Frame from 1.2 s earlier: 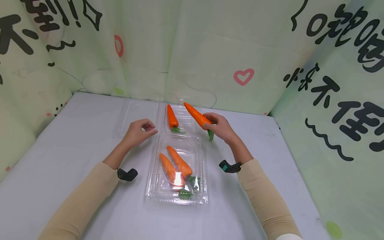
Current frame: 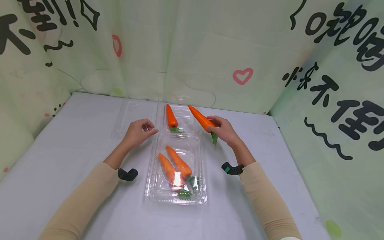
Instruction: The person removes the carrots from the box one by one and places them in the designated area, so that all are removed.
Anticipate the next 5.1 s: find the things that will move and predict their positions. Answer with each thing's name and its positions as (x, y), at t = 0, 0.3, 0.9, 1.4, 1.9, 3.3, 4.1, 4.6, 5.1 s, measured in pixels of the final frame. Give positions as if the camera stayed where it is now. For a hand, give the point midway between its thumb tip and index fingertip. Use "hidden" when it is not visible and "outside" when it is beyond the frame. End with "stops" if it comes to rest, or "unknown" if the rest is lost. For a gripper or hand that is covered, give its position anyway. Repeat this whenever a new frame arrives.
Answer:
orange toy carrot with green leaves: (203, 121) (204, 121) (206, 121) (207, 121) (209, 123) (213, 126) (210, 130) stops
right hand: (211, 122) (212, 123) (214, 124) (216, 125) (218, 125) (221, 128) (218, 131) stops

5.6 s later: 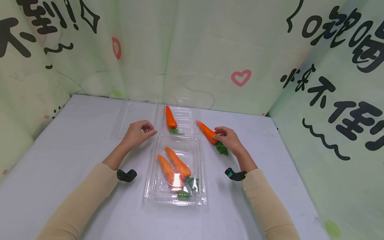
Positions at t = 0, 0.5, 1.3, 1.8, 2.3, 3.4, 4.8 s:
right hand: (218, 132) (220, 129) (216, 127) (214, 125) (211, 124) (205, 121) (200, 120)

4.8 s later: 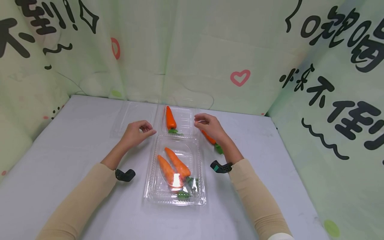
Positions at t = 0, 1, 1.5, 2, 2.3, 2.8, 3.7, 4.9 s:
right hand: (199, 120) (195, 120) (192, 120) (191, 120) (190, 120) (188, 120) (185, 120) (183, 120)

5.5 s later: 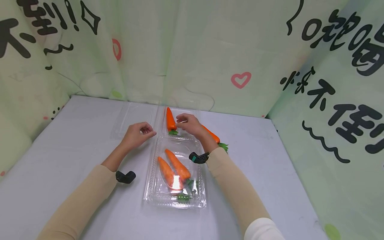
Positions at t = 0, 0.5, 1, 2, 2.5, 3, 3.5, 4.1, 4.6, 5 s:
orange toy carrot with green leaves: (171, 120) (171, 120) (171, 120) (170, 120) (170, 120) (171, 119) (172, 117) (174, 116) (178, 114) (176, 113)

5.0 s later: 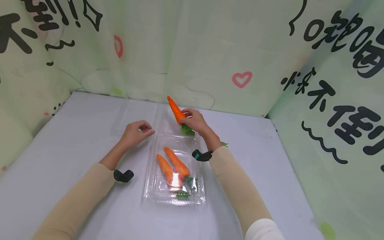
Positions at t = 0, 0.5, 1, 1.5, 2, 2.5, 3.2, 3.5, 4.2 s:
orange toy carrot with green leaves: (177, 111) (179, 109) (182, 109) (189, 108) (200, 111) (208, 116) (216, 121) (217, 123) (217, 127)
right hand: (186, 116) (188, 115) (191, 114) (198, 113) (208, 116) (216, 120) (224, 125) (226, 127) (226, 129)

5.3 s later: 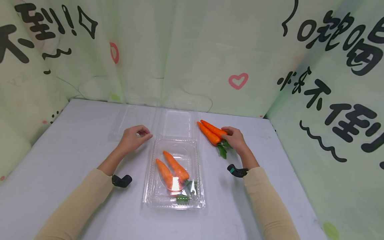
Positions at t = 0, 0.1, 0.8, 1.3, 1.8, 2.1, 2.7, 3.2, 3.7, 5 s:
left hand: (157, 135) (157, 135) (156, 134) (155, 132) (155, 133) (154, 133) (156, 134) (157, 136) (158, 138) (162, 141)
right hand: (226, 131) (226, 132) (228, 131) (231, 130) (229, 129) (226, 130) (221, 134) (217, 137) (213, 139) (205, 143)

